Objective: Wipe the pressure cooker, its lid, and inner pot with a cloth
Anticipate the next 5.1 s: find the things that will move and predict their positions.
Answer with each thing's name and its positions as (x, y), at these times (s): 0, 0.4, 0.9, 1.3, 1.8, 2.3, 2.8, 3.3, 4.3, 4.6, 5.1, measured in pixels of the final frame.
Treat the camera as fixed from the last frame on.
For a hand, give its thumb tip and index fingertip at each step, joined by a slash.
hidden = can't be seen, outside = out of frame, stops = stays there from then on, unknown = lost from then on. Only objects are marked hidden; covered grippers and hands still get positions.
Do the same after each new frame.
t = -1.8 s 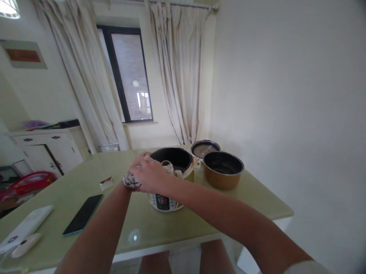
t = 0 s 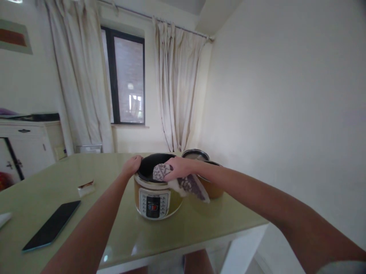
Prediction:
patterned cleaning cloth: (177, 180) (151, 184) (184, 167) (149, 158) (184, 165) (142, 175) (167, 160) (161, 175) (167, 177) (157, 176) (160, 179)
right hand: (165, 180)/(167, 175) (137, 185)/(133, 170) (180, 167)/(176, 163) (152, 161)/(149, 162) (177, 170)/(178, 163) (131, 164)/(133, 156) (162, 151)/(162, 148) (155, 180)/(152, 180) (167, 180)/(169, 177) (148, 177)/(151, 179) (160, 181)/(164, 181)

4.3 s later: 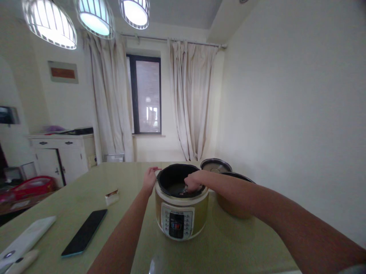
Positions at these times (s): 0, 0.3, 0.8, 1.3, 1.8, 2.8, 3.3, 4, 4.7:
patterned cleaning cloth: (188, 190) (177, 189) (180, 192) (174, 175) (187, 190) (189, 191) (182, 186) (180, 190) (183, 185)
left hand: (155, 165)/(157, 168) (154, 165)/(157, 168) (154, 167)/(157, 169) (153, 166)/(157, 168) (154, 166)/(157, 168) (182, 167)/(181, 166) (188, 178)/(184, 174) (178, 192)/(181, 188) (181, 192)/(182, 177)
right hand: (188, 193)/(190, 191) (169, 190)/(171, 192) (180, 195)/(184, 195) (171, 183)/(170, 186) (180, 196)/(184, 198) (194, 176)/(199, 184) (189, 180)/(194, 186) (191, 176)/(197, 184) (191, 176)/(197, 184)

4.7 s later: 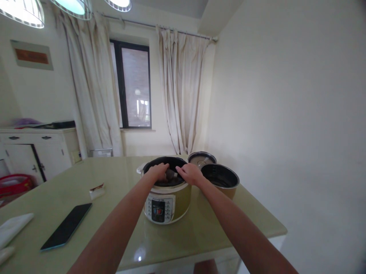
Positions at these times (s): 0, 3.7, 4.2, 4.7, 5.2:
patterned cleaning cloth: (169, 176) hidden (162, 171) (164, 173) (167, 174)
right hand: (176, 167)/(182, 175) (178, 166)/(176, 162) (176, 168)/(173, 164) (175, 167)/(172, 162) (176, 167)/(173, 158)

